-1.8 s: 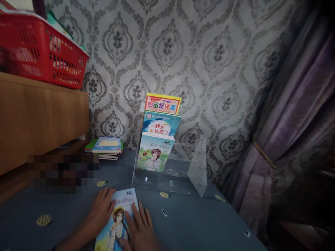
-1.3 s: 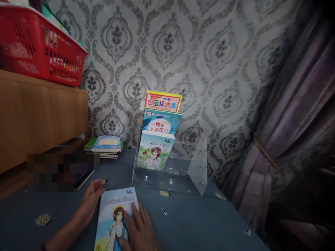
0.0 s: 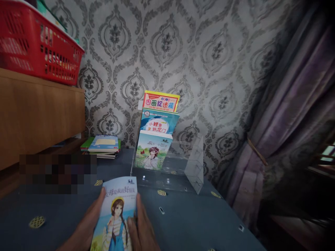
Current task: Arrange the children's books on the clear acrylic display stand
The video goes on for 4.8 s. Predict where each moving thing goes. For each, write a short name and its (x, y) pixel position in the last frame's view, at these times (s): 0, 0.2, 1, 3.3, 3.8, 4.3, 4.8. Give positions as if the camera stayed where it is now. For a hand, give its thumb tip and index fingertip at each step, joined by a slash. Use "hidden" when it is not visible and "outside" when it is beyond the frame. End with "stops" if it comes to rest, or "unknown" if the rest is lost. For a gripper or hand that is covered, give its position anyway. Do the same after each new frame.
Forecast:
light blue book with girl in yellow hat: (116, 220) (118, 219) (120, 222) outside outside outside outside
left hand: (110, 187)/(122, 195) (108, 187)/(121, 197) (111, 192)/(117, 194) (121, 204)/(121, 201) (121, 207)/(122, 207) outside/(135, 213) outside/(113, 213)
right hand: (131, 219)/(138, 196) (134, 212)/(132, 197) (141, 202)/(134, 202) (130, 217)/(133, 197) (132, 212)/(130, 214) (133, 211)/(137, 220) (135, 209)/(135, 217)

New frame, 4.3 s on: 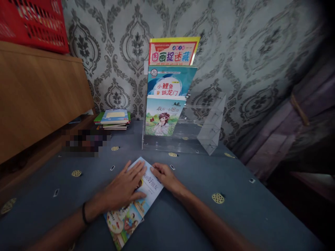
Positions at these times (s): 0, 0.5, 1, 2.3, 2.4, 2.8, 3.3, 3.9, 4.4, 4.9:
light blue book with girl in yellow hat: (132, 199) (134, 198) (140, 186) (165, 123) (165, 124) (165, 126) (163, 130) (162, 131) stops
left hand: (145, 196)/(149, 169) (130, 194)/(131, 169) (129, 157)/(127, 160) (145, 118)/(147, 122) (145, 119)/(148, 122) (146, 120)/(148, 123) (145, 124)/(146, 127) (145, 128)/(146, 126) stops
right hand: (147, 168)/(151, 174) (148, 166)/(150, 172) (157, 171)/(153, 170) (177, 127)/(173, 125) (176, 129)/(172, 126) (176, 129)/(172, 128) (174, 133)/(173, 134) (173, 135)/(173, 130) stops

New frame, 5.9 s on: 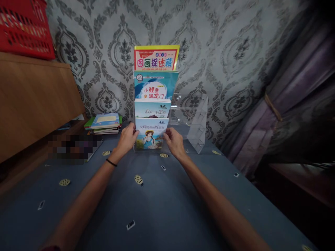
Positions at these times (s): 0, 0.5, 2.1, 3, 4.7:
dark navy military book: (78, 149) (78, 149) (76, 149) (98, 167) (141, 187)
left hand: (137, 132)/(136, 131) (137, 131)/(136, 129) (93, 138)/(87, 136) (109, 168)/(103, 156) (127, 179)/(134, 174)
right hand: (164, 134)/(163, 133) (164, 135)/(163, 132) (169, 149)/(165, 145) (146, 167)/(141, 157) (126, 211)/(124, 178)

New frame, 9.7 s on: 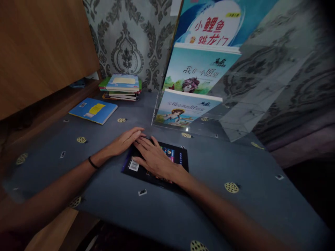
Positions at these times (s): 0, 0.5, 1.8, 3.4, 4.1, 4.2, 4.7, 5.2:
dark navy military book: (156, 163) (160, 165) (174, 171) (172, 169) (185, 168) (181, 167) (168, 168) (166, 167)
left hand: (141, 132)/(145, 131) (146, 144)/(149, 134) (177, 208)/(192, 200) (176, 203)/(185, 171) (186, 158)/(172, 169) (185, 147)/(171, 159) (150, 148)/(142, 152) (145, 142)/(151, 139)
right hand: (131, 157)/(130, 142) (136, 159)/(136, 146) (205, 168)/(192, 151) (192, 176)/(185, 158) (208, 179)/(197, 169) (213, 175)/(203, 160) (184, 151)/(185, 148) (190, 152)/(184, 145)

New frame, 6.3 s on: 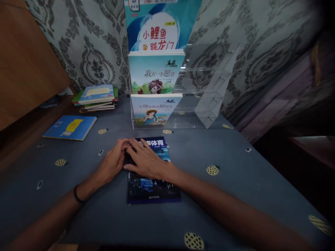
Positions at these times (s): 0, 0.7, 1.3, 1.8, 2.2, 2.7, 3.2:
left hand: (124, 150)/(130, 141) (125, 151)/(129, 141) (141, 148)/(146, 147) (167, 170)/(174, 168) (162, 148)/(169, 146) (157, 143)/(168, 139) (157, 144)/(168, 138)
right hand: (122, 168)/(124, 150) (134, 166)/(137, 147) (164, 147)/(158, 138) (170, 138)/(162, 132) (174, 133)/(165, 130) (179, 127)/(168, 143) (174, 136)/(167, 154)

